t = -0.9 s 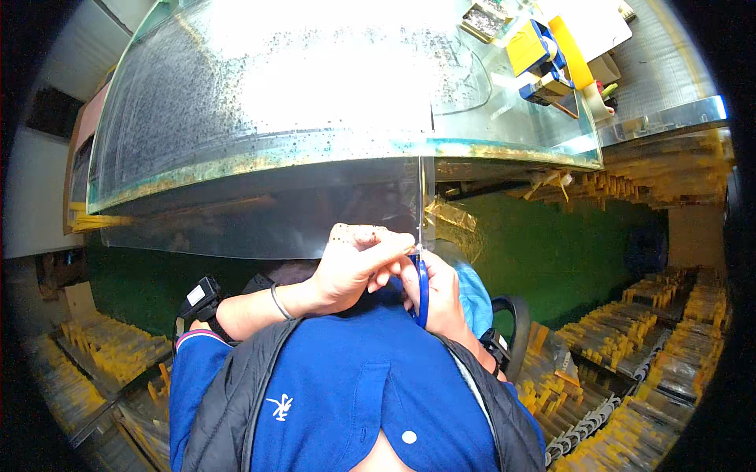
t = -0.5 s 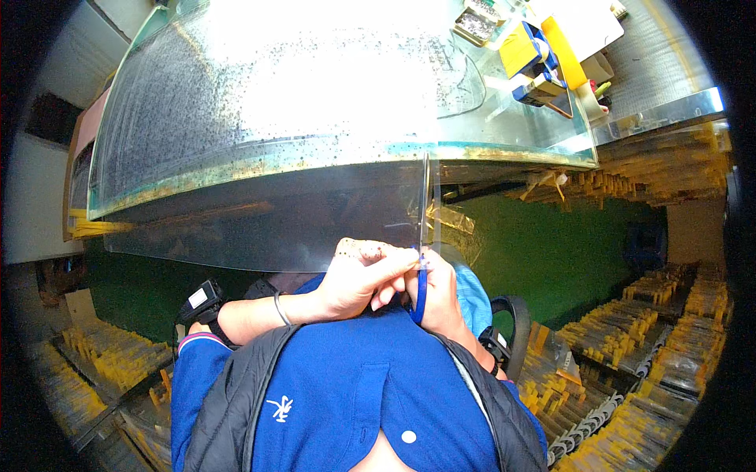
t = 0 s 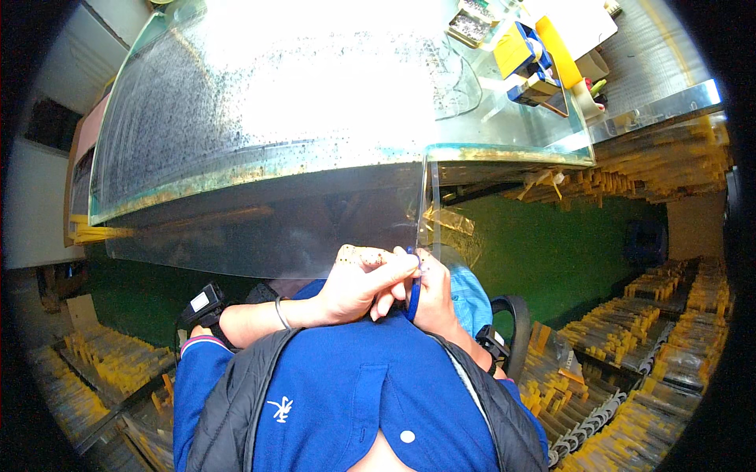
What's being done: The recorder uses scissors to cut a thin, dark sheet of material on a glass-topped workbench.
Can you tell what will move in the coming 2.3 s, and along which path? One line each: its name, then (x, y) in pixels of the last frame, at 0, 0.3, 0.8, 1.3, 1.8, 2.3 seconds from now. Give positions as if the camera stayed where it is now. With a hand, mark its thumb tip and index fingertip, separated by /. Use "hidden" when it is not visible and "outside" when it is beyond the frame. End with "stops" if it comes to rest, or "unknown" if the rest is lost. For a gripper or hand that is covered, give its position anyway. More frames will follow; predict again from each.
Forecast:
blue-handled scissors: (418, 250) (430, 256) (601, 128) (610, 66) hidden hidden
large dark translucent film sheet: (279, 153) (270, 134) (275, 92) stops
left hand: (408, 260)/(410, 280) (394, 224)/(401, 241) (340, 256)/(346, 241) (179, 212)/(194, 214) (117, 190)/(117, 204) (141, 173)/(120, 181)
right hand: (399, 266)/(408, 272) (416, 260)/(410, 273) (620, 126)/(590, 124) (613, 61)/(609, 54) (547, 88)/(570, 92) (547, 95)/(567, 83)

